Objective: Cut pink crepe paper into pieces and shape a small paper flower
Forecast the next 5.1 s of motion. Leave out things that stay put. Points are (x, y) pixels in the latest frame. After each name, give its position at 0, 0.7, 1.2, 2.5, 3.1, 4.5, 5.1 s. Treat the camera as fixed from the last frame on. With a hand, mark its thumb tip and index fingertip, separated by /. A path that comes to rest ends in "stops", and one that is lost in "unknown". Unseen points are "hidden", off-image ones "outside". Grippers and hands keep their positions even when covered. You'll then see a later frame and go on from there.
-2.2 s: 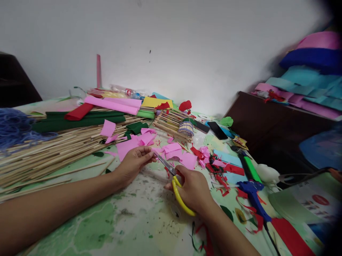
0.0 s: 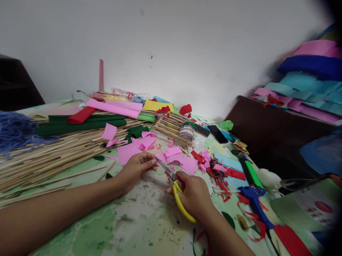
left hand: (158, 161)/(157, 160) (157, 158)/(155, 155) (156, 160)/(154, 157) (158, 160)/(156, 159) (158, 160)/(156, 158) (156, 157)/(153, 154) (156, 159)/(154, 155)

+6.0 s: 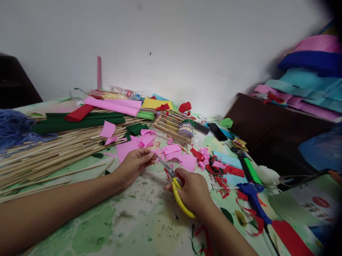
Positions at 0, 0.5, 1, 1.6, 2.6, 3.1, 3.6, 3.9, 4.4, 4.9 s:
scissors with yellow and red handles: (175, 177) (174, 178) (175, 177) (175, 177) (175, 178) (175, 178) (174, 178) (174, 178) (176, 176) (179, 170)
small fringed pink crepe paper piece: (156, 153) (156, 154) (156, 154) (155, 152) (156, 153) (155, 154) (156, 155) (156, 156) (151, 146) (148, 150)
left hand: (155, 155)/(154, 155) (157, 157)/(155, 158) (157, 157)/(155, 156) (155, 154)/(154, 153) (155, 154)/(154, 153) (156, 156)/(155, 157) (157, 158)/(156, 158) (158, 158)/(155, 158) (149, 150)/(147, 148) (142, 159)/(141, 157)
right hand: (169, 182)/(177, 182) (169, 183)/(176, 182) (168, 183)/(177, 181) (166, 186)/(176, 179) (168, 182)/(178, 181) (168, 183)/(177, 182) (166, 185)/(176, 181) (166, 186)/(177, 181) (169, 186)/(177, 177) (185, 181)/(181, 164)

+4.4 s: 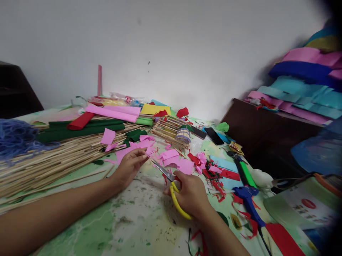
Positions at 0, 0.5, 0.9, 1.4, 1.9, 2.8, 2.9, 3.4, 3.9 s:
scissors with yellow and red handles: (173, 181) (176, 176) (178, 173) (194, 179) stops
small fringed pink crepe paper piece: (149, 152) (146, 157) (149, 162) (151, 164) (157, 168) (156, 164) (156, 164) (161, 162) (163, 164)
left hand: (148, 156)/(146, 155) (141, 165)/(140, 164) (147, 179)/(146, 179) (153, 175)/(155, 169) (155, 165)/(154, 168) (155, 167)/(152, 162) (155, 168)/(152, 162) (154, 166)/(153, 161) (155, 166)/(154, 160)
right hand: (167, 190)/(175, 181) (182, 186)/(178, 169) (165, 171)/(169, 163) (152, 171)/(151, 175) (158, 172)/(157, 175) (161, 168)/(161, 171) (162, 167)/(161, 171) (170, 164)/(171, 167) (171, 165)/(173, 166)

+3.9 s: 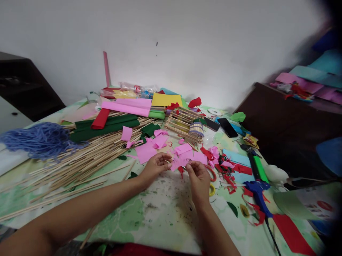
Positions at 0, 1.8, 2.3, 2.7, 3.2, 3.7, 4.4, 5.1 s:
small fringed pink crepe paper piece: (180, 164) (182, 170) (182, 168) (181, 170) (184, 171) (194, 172) (216, 161) (276, 140)
thin green wire stem: hidden hidden hidden (137, 102) (160, 144) (164, 150) (178, 155) (223, 147)
left hand: (173, 165)/(171, 158) (164, 120)/(162, 117) (160, 124)/(157, 124) (145, 84)/(144, 87) (154, 107)/(156, 106) (153, 124)/(156, 124) (151, 139)/(152, 145) unknown
right hand: (188, 165)/(189, 165) (187, 167)/(185, 167) (186, 167)/(182, 166) (186, 169)/(185, 170) (187, 171)/(182, 166) (200, 168)/(194, 170) (221, 157)/(217, 156) (287, 134)/(279, 132)

